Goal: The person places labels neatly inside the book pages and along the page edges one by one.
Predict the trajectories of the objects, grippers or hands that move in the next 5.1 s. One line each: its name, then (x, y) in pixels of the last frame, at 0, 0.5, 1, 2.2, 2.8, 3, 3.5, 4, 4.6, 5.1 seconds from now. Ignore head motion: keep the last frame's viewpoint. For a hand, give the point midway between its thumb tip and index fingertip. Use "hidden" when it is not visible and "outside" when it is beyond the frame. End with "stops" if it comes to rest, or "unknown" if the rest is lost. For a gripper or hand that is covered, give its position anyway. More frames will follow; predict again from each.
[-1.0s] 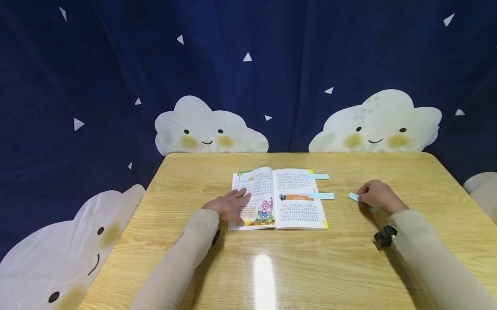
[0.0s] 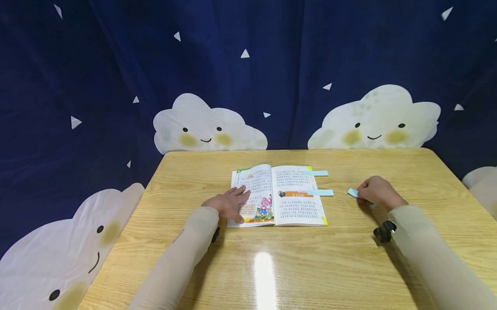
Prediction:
light blue sticky label: (357, 195) (358, 194) (356, 193) (321, 214) (319, 215) (318, 215) (326, 217) (325, 215) (326, 212) (326, 203)
right hand: (361, 196) (362, 195) (356, 193) (323, 211) (323, 213) (324, 213) (320, 218) (320, 219) (322, 214) (320, 214)

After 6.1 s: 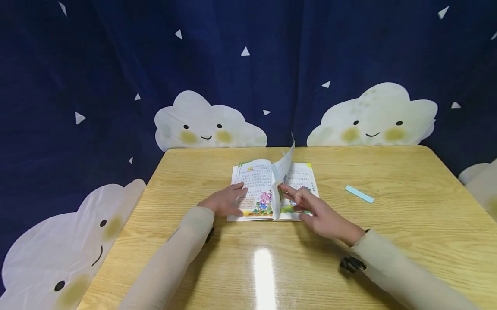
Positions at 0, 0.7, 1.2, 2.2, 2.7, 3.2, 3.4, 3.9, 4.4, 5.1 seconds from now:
light blue sticky label: (277, 191) (225, 193) (223, 201) hidden hidden hidden hidden hidden hidden hidden
left hand: (248, 201) (230, 194) (269, 201) (252, 210) stops
right hand: (302, 207) (271, 198) (273, 203) (294, 210) (297, 211) (302, 207) (322, 196) (371, 188) (369, 195) (367, 194)

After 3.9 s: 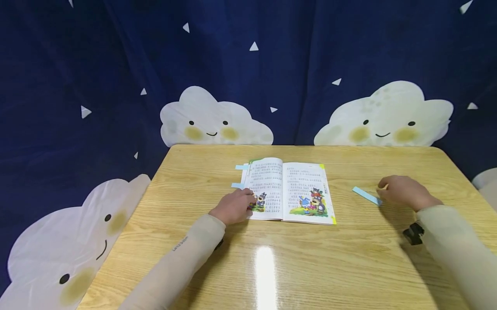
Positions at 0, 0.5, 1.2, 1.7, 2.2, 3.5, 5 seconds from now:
right hand: (380, 190) (378, 197) (375, 196) stops

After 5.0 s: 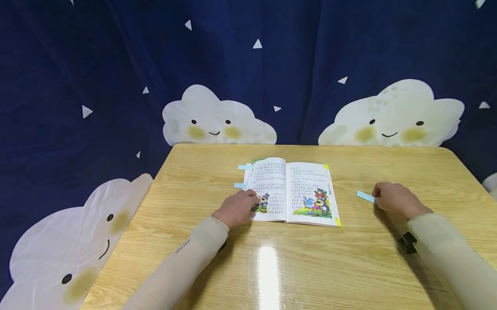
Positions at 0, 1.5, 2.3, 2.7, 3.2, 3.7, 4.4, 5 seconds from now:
right hand: (377, 198) (371, 200) stops

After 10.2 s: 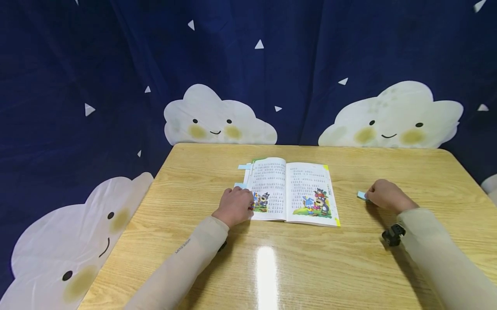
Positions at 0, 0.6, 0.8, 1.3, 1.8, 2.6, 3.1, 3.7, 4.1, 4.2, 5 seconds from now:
light blue sticky label: hidden (366, 196) (366, 196) (365, 196) (367, 188) (339, 176) (330, 173) stops
right hand: (370, 199) (370, 198) (370, 198) (371, 198) (367, 189) (340, 178) (332, 173) (329, 175) (327, 175) (327, 176) (331, 176)

